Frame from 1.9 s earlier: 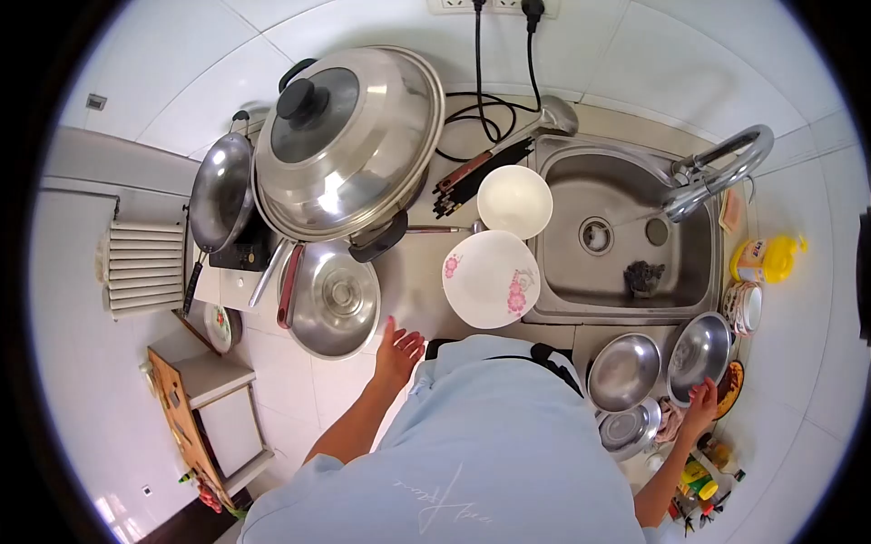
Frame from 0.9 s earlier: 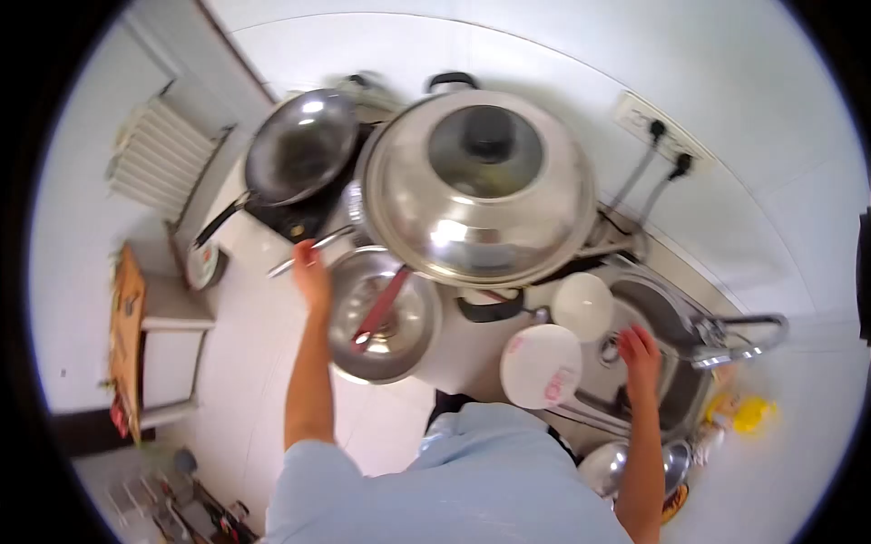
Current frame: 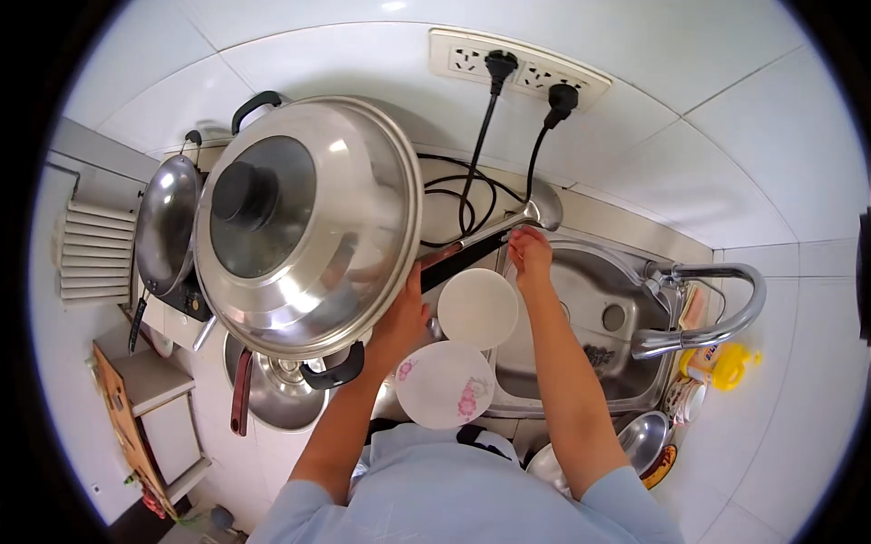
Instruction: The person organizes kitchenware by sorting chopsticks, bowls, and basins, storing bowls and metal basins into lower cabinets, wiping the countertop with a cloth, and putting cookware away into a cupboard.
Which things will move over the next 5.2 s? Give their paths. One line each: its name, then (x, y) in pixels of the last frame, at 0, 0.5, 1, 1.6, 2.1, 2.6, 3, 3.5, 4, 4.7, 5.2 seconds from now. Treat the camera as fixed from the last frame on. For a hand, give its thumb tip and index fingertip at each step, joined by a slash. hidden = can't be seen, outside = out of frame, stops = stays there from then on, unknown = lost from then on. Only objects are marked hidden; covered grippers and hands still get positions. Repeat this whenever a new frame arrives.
bunch of black chopsticks: (460, 260) (432, 265) (443, 251) (585, 337) (583, 352) (581, 351) (575, 367) (582, 393) (574, 385) (583, 354) (577, 330)
steel ladle with wooden handle: (487, 233) (487, 233) (501, 233) (597, 332) (596, 340) (591, 340) (587, 354) (603, 373) (597, 369) (598, 364) (592, 375)
small metal spoon: (405, 325) (405, 325) (405, 325) (405, 325) (414, 325) (381, 337) (471, 364) (597, 341) (578, 355) (591, 317) (586, 301)
left hand: (421, 306)/(414, 271) (432, 266)/(429, 251) (442, 261)/(438, 252) (568, 365)/(569, 338) (399, 325)/(404, 313) (372, 358)/(371, 343) (464, 395)/(463, 383) (607, 347)/(607, 343) (617, 352)/(604, 354) (611, 330)/(605, 336) (606, 298)/(598, 304)
right hand: (518, 236)/(522, 227) (539, 287)/(539, 276) (543, 302)/(542, 293) (594, 326)/(594, 327) (614, 325)/(610, 326) (608, 325)/(604, 319) (605, 340)/(598, 342) (606, 370)/(601, 370) (604, 364)/(602, 357) (613, 357)/(610, 356) (600, 373)/(600, 365)

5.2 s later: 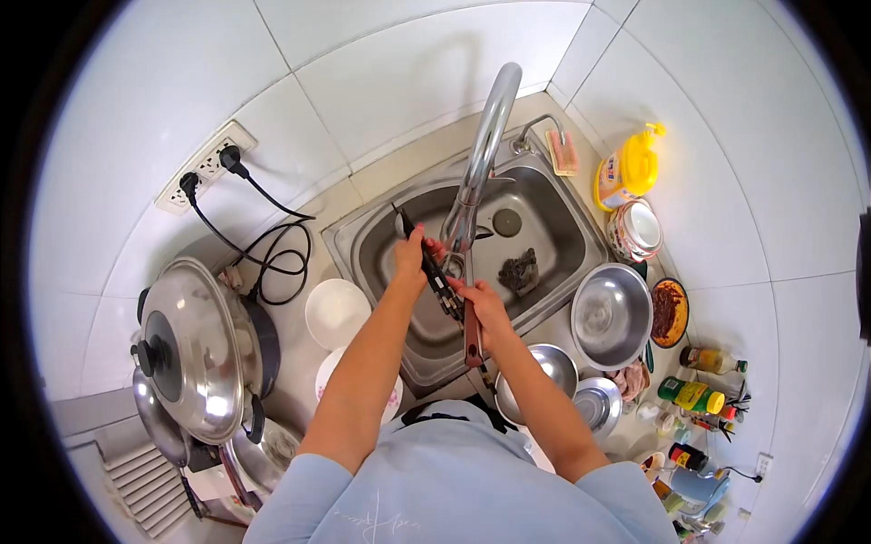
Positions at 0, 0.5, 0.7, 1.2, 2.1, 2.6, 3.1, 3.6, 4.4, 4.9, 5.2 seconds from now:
bunch of black chopsticks: (430, 268) (439, 284) (448, 292) (446, 273) (438, 239) (444, 261) (429, 279) (420, 286) (423, 288) (443, 260) (453, 240)
steel ladle with wooden handle: (470, 292) (473, 272) (460, 278) (479, 271) (501, 269) (480, 299) (463, 306) (479, 293) (491, 302) (466, 273) (482, 255)
small metal spoon: (412, 241) (430, 255) (438, 254) (435, 240) hidden hidden hidden hidden hidden (429, 236) hidden
left hand: (421, 224)/(422, 234) (439, 242)/(444, 250) (449, 248)/(454, 251) (448, 234)/(452, 238) (441, 214)/(444, 221) (447, 225)/(455, 229) (438, 249)/(444, 254) (422, 256)/(425, 260) (429, 256)/(433, 265) (443, 220)/(449, 226) (463, 215)/(465, 218)
right hand: (460, 287)/(461, 280) (463, 259)/(465, 257) (461, 243)/(466, 240) (470, 257)/(471, 254) (497, 261)/(497, 259) (480, 276)/(472, 291) (453, 280)/(447, 296) (490, 314)/(498, 299) (490, 295)/(471, 301) (451, 259)/(461, 263) (462, 239)/(460, 246)

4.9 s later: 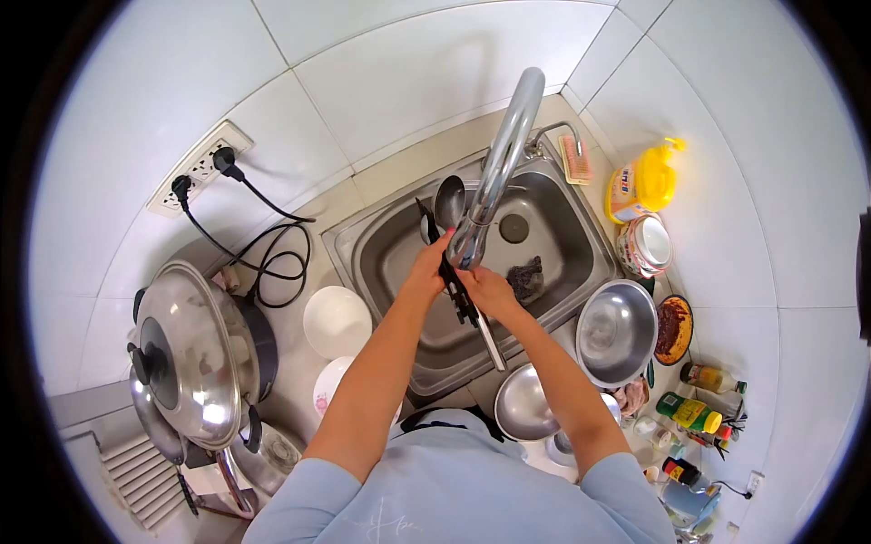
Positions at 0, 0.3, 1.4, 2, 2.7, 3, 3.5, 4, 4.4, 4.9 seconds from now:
bunch of black chopsticks: (448, 271) (459, 252) (447, 306) (437, 309) (425, 318) (423, 320) (428, 315) (467, 353) (476, 346) (491, 354)
steel ladle with wooden handle: (471, 286) (489, 270) (463, 332) (463, 317) (442, 323) (441, 315) (444, 305) (484, 344) (489, 347) (478, 371)
small metal spoon: (434, 246) hidden hidden hidden hidden hidden hidden hidden hidden (512, 336)
left hand: (450, 230)/(455, 236) (470, 226)/(473, 228) (461, 281)/(461, 289) (446, 282)/(443, 284) (434, 291)/(435, 293) (430, 291)/(431, 289) (436, 290)/(438, 288) (480, 325)/(479, 322) (495, 318)/(494, 318) (516, 352)/(513, 343)
right hand: (456, 271)/(466, 275) (469, 253)/(467, 259) (513, 186)/(512, 194) (521, 309)/(513, 304) (523, 440)/(523, 431) (541, 476)/(542, 469) (575, 489)/(578, 483) (606, 486)/(608, 480) (606, 487)/(607, 481) (586, 486)/(587, 482)

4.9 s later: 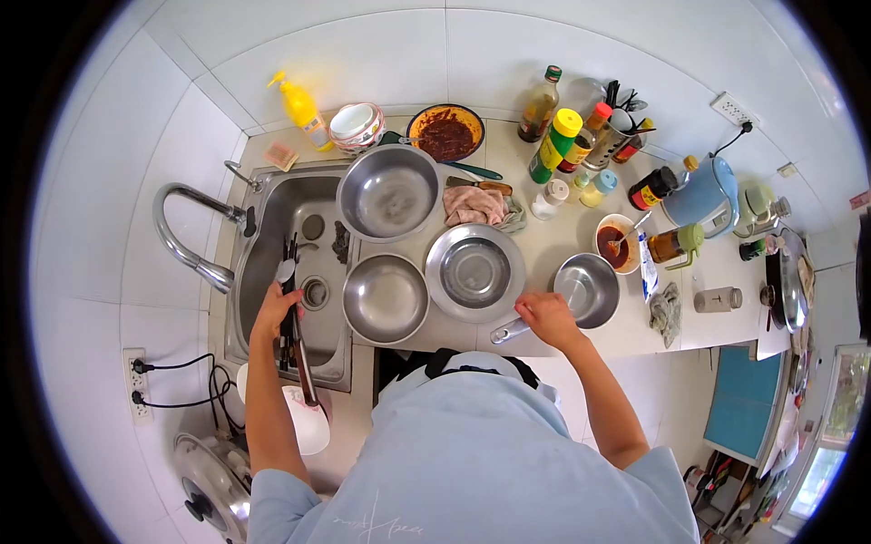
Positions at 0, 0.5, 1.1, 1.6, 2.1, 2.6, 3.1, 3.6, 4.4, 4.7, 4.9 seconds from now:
bunch of black chopsticks: (288, 309) (284, 311) (272, 314) (270, 311) (435, 244) (488, 249) (497, 262) (477, 268) (473, 259) (475, 266) (475, 266)
steel ladle with wooden handle: (297, 326) (295, 329) (282, 330) (279, 335) (421, 271) (486, 274) (482, 276) (487, 274) (484, 284) stops
small metal spoon: (284, 287) (280, 288) (270, 295) (266, 296) (434, 246) (497, 236) (500, 264) (480, 251) (475, 259) (474, 262) (466, 263)
shallow steel plate: (475, 272) (473, 272) (506, 254) (459, 216) (497, 265) (505, 270) (493, 277) stops
left hand: (301, 291)/(295, 288) (294, 294)/(290, 285) (280, 299)/(277, 286) (281, 300)/(276, 284) (451, 255)/(449, 233) (513, 244)/(509, 223) (507, 269)/(506, 249) (499, 260)/(496, 246) (487, 264)/(483, 249) (480, 264)/(474, 240) (470, 245)/(467, 227)
right hand: (524, 307)/(523, 303) (517, 273)/(527, 257) (553, 246)/(553, 234) (521, 199)/(521, 184) (544, 258)/(547, 248) (552, 257)/(557, 258) (561, 277)/(560, 274) (542, 277)/(541, 269) (524, 275)/(523, 264) stops

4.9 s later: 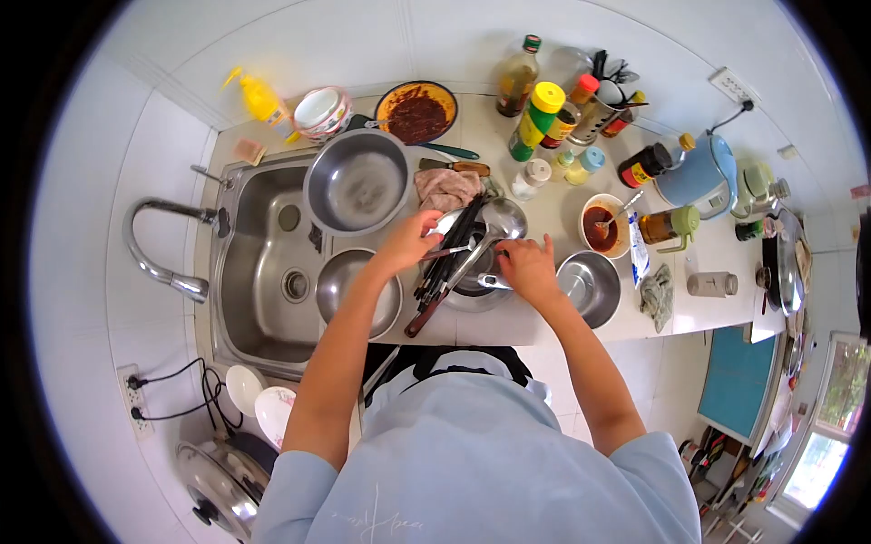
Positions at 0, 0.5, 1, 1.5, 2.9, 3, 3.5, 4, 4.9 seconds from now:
large steel basin: (358, 182) (358, 182) (358, 182) (358, 182) (357, 186) (350, 192) (239, 217) (261, 203) (400, 344)
small steel bowl: (355, 292) (355, 292) (356, 296) (311, 296) (286, 320) (285, 321) (266, 334) (267, 341) (384, 395)
left hand: (441, 237)/(439, 216) (315, 304)/(300, 295) (333, 315)/(329, 311) (298, 326)/(307, 325) (307, 348)/(319, 347) (307, 347)/(318, 347) (293, 347)/(314, 333) (291, 353)/(316, 341) (360, 429)/(358, 418)
right hand: (505, 260)/(503, 249) (484, 255)/(482, 248) (479, 263)/(477, 256) (489, 264)/(487, 254) (385, 215)/(389, 215) (379, 212)/(383, 212) (287, 227)/(282, 218) (317, 224)/(316, 211) (458, 367)/(455, 360)

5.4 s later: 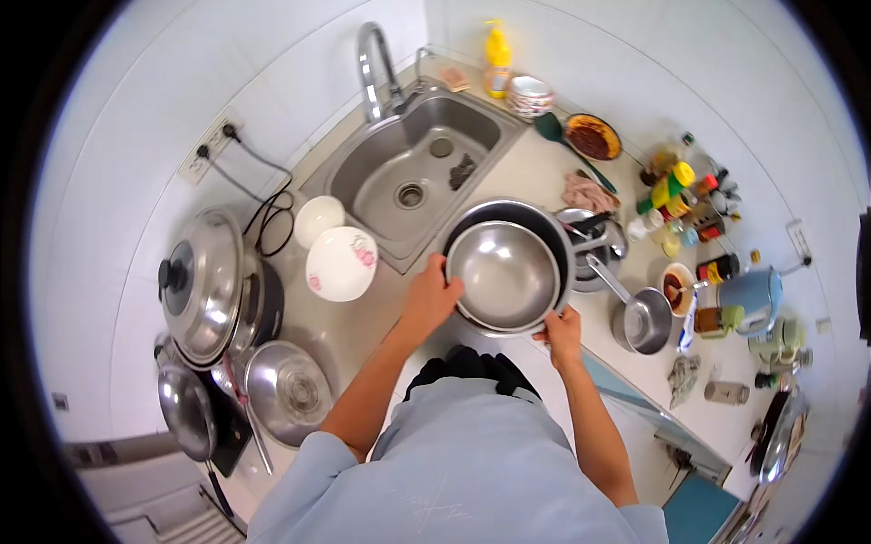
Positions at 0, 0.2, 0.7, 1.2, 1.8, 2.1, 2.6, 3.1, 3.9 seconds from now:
large steel basin: (508, 265) (499, 266) (501, 285) (559, 338) (628, 431) (662, 471) (713, 456) (736, 435) (736, 435)
small steel bowl: (502, 276) (493, 277) (496, 292) (552, 340) (630, 433) (666, 475) (719, 458) (745, 433) (751, 440)
white bowl with pink flowers: (342, 264) (342, 264) (342, 264) (342, 267) (534, 328) (649, 419) (697, 448) (736, 439) (762, 441)
left hand: (452, 278)/(442, 266) (446, 287)/(437, 271) (362, 282)/(359, 296) (328, 287)/(331, 287) (504, 332)/(506, 320) (635, 418)/(632, 413) (694, 444)/(689, 442) (734, 433)/(729, 433) (762, 441)/(758, 438)
right hand: (543, 306)/(538, 305) (537, 304)/(533, 305) (537, 322)/(533, 321) (573, 383)/(570, 382) (617, 471)/(615, 469) (646, 503)/(643, 502) (701, 481)/(697, 480) (735, 466)/(735, 471) (753, 455)/(758, 448)

